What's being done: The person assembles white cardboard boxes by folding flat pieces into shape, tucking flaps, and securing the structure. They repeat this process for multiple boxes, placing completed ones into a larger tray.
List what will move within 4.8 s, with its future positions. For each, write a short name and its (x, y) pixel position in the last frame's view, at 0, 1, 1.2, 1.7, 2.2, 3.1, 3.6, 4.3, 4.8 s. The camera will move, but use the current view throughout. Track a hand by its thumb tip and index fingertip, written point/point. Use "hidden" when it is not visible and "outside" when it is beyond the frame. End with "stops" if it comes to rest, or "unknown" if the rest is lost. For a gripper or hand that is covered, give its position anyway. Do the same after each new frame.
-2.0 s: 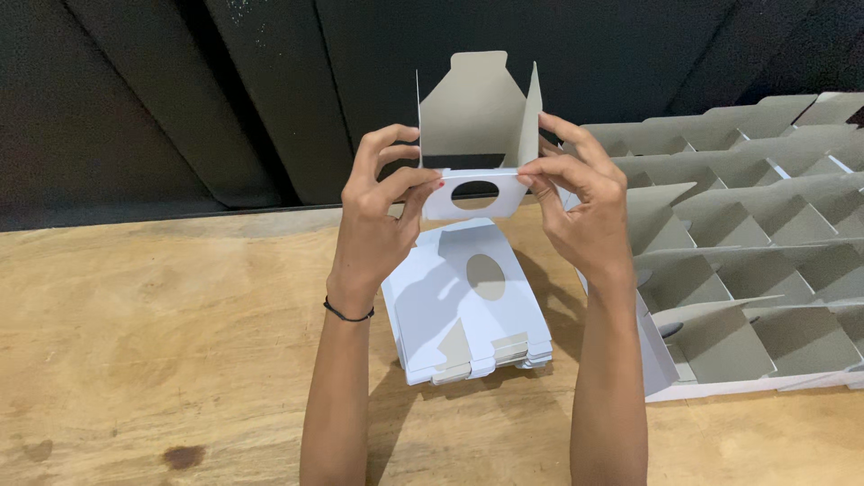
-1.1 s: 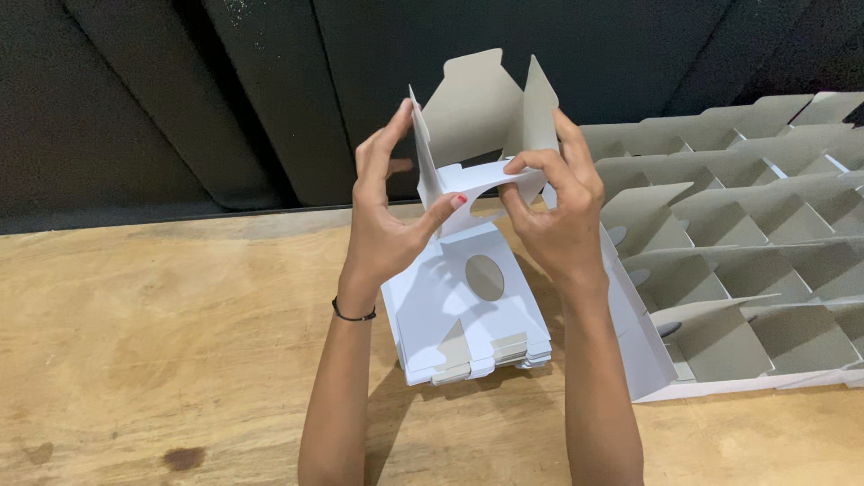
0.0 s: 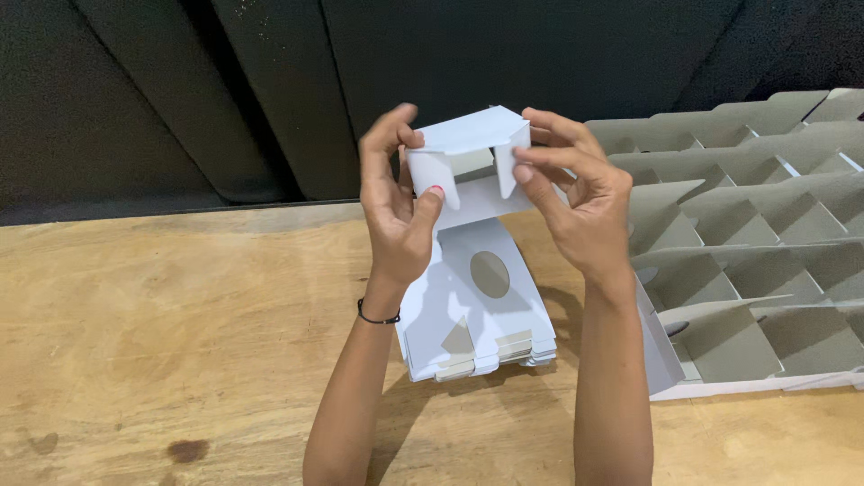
white cardboard box with oval window: (470, 165) (464, 169) (470, 175) (482, 186) (493, 193) (472, 184) (455, 182) (436, 177) (460, 207)
left hand: (439, 182)/(395, 114) (463, 179)/(455, 169) (460, 174)/(456, 165) (466, 170)/(472, 179) (485, 178)/(492, 180) (453, 164)/(460, 188) (426, 157)/(437, 179) (401, 153)/(413, 180) (433, 166)/(438, 181)
right hand: (518, 168)/(517, 150) (487, 166)/(496, 124) (501, 156)/(506, 121) (522, 149)/(524, 122) (535, 148)/(539, 121) (524, 151)/(515, 128) (504, 170)/(497, 135) (495, 182)/(476, 147) (471, 267)/(506, 134)

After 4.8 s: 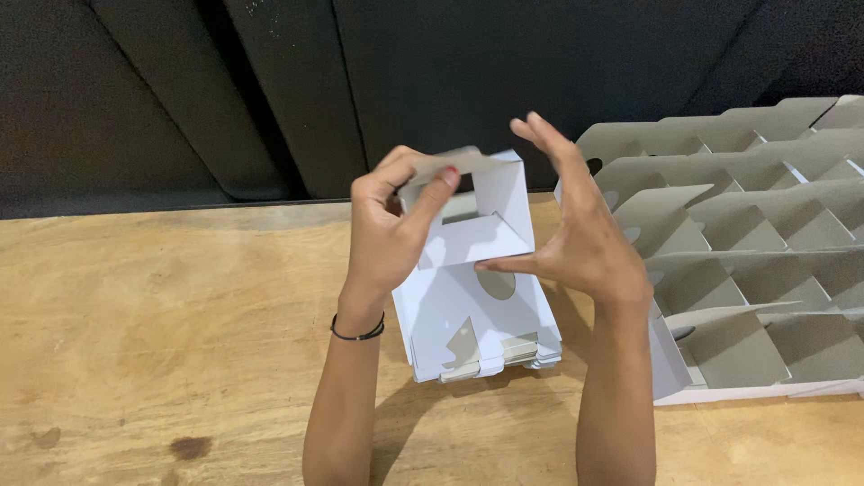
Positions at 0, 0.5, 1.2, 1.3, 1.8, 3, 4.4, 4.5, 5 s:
white cardboard box with oval window: (470, 207) (502, 178) (486, 175) (485, 174) (489, 173) (526, 152) (528, 160) (512, 165) (490, 177)
left hand: (444, 165)/(448, 181) (449, 167)/(437, 112) (443, 155)/(425, 111) (434, 156)/(419, 112) (428, 154)/(429, 135) (449, 157)/(452, 149) (457, 158)/(453, 139) (448, 155)/(449, 144) (424, 150)/(423, 140)
right hand: (480, 267)/(518, 134) (492, 235)/(557, 128) (476, 229)/(538, 142) (476, 228)/(539, 143) (476, 231)/(539, 137) (498, 203)/(589, 115) (508, 212)/(592, 118) (497, 223)/(576, 126) (484, 240)/(544, 143)

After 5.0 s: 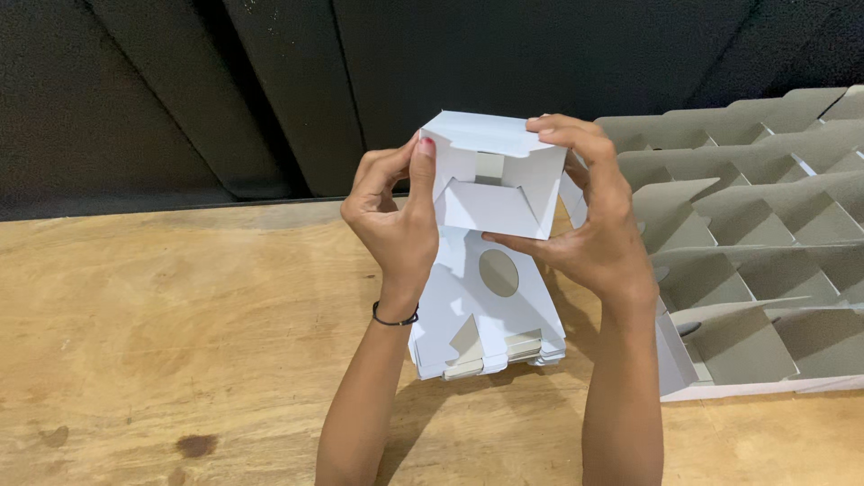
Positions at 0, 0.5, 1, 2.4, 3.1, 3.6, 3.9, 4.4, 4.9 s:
white cardboard box with oval window: (493, 173) (489, 183) (475, 199) (451, 177) (445, 155) (440, 152) (475, 161) (479, 142) (500, 152)
left hand: (426, 147)/(424, 137) (416, 146)/(417, 140) (455, 159)/(463, 153) (405, 164)/(416, 188) (377, 199)/(371, 157) (376, 186)/(402, 210) (475, 158)/(403, 120) (445, 154)/(422, 139) (490, 173)/(459, 143)
right hand: (487, 237)/(547, 138) (486, 245)/(533, 145) (495, 291)/(515, 129) (528, 167)/(509, 124) (503, 176)/(476, 219) (479, 186)/(462, 178) (498, 176)/(492, 180) (489, 177)/(489, 175) (496, 165)/(503, 173)

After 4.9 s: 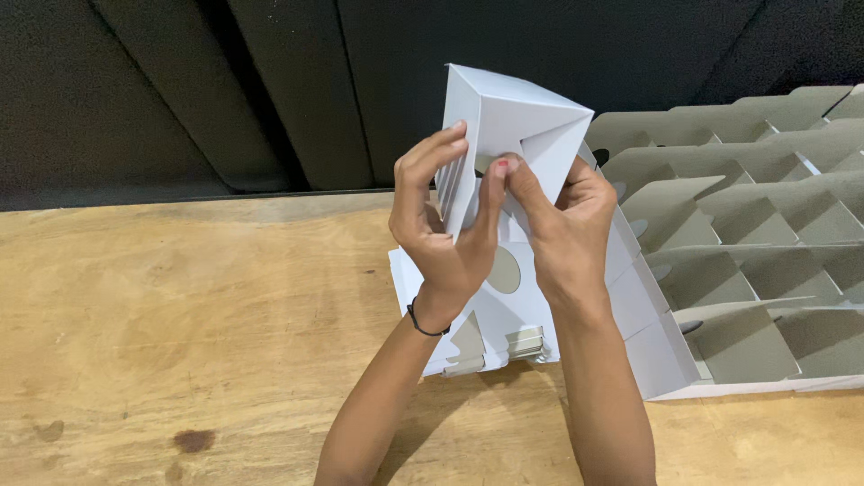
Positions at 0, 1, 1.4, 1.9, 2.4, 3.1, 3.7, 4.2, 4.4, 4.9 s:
white cardboard box with oval window: (506, 146) (483, 155) (466, 141) (491, 149) (526, 135) (535, 245) (500, 136) (528, 130) (529, 145) (530, 156)
left hand: (497, 168)/(466, 136) (432, 154)/(421, 114) (417, 159)/(389, 104) (440, 172)/(424, 110) (497, 215)/(477, 105) (492, 279)/(512, 140) (463, 215)/(431, 103) (514, 235)/(473, 115) (506, 229)/(494, 115) (502, 190)/(477, 107)
right hand: (501, 159)/(508, 167) (519, 171)/(502, 153) (534, 160)/(519, 149) (546, 167)/(519, 182) (568, 147)/(546, 135) (562, 211)/(538, 221) (542, 204)/(575, 94) (532, 190)/(577, 94) (529, 198)/(579, 104) (518, 217)/(574, 100)

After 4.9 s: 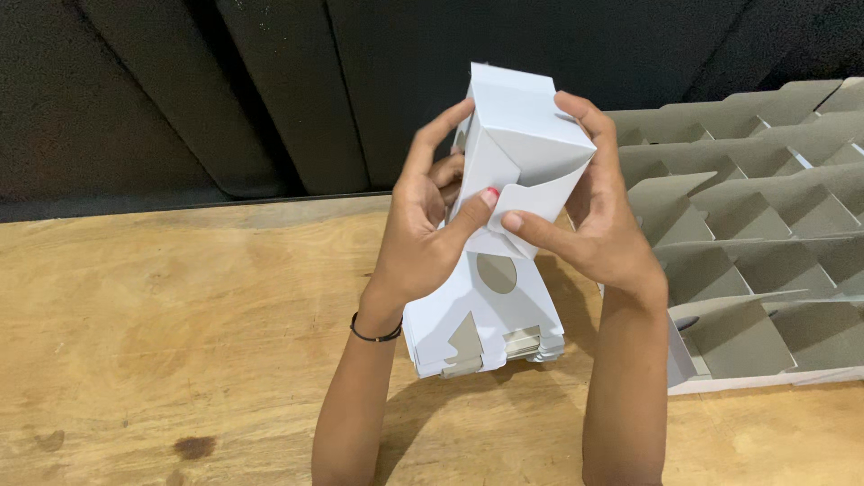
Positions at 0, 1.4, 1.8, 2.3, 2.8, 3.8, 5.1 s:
white cardboard box with oval window: (521, 157) (503, 160) (503, 162) (502, 159) (493, 161) (468, 131) (458, 135)
left hand: (494, 191)/(467, 110) (519, 199)/(470, 107) (526, 200)/(474, 116) (519, 199)/(472, 109) (511, 191)/(455, 101) (484, 177)/(407, 84) (468, 169)/(403, 84)
right hand: (511, 217)/(563, 101) (562, 172)/(561, 81) (566, 153)/(540, 96) (558, 164)/(538, 133) (541, 178)/(534, 110) (528, 197)/(528, 101) (508, 180)/(536, 97)

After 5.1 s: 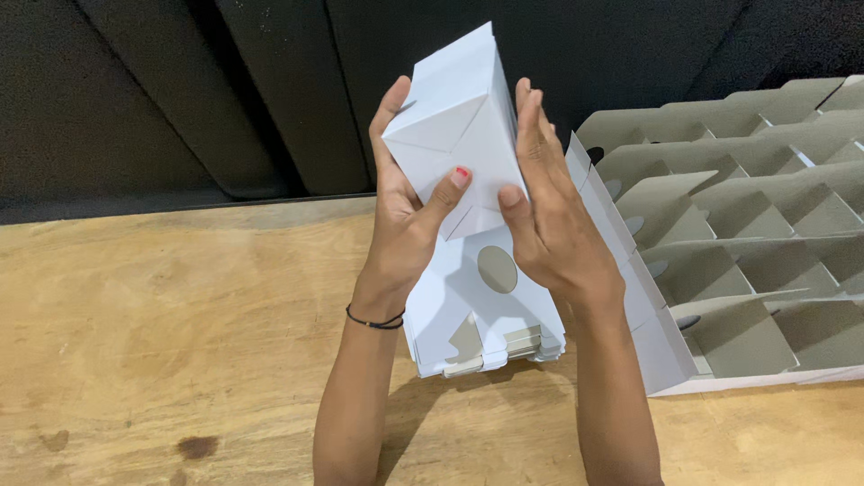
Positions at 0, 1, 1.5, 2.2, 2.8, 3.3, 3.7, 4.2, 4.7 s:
white cardboard box with oval window: (455, 135) (474, 146) (485, 149) (495, 155) (509, 165) (466, 149) (449, 137) (487, 147) (491, 150)
left hand: (466, 169)/(401, 85) (487, 177)/(435, 95) (498, 191)/(448, 100) (506, 195)/(466, 108) (516, 208)/(486, 119) (473, 168)/(421, 93) (459, 159)/(390, 90) (486, 205)/(437, 97) (510, 213)/(433, 81)
right hand: (506, 180)/(534, 97) (517, 168)/(540, 97) (527, 168)/(551, 94) (541, 159)/(576, 86) (565, 156)/(609, 71) (570, 149)/(547, 135) (510, 179)/(514, 169) (538, 206)/(566, 88) (539, 212)/(557, 100)

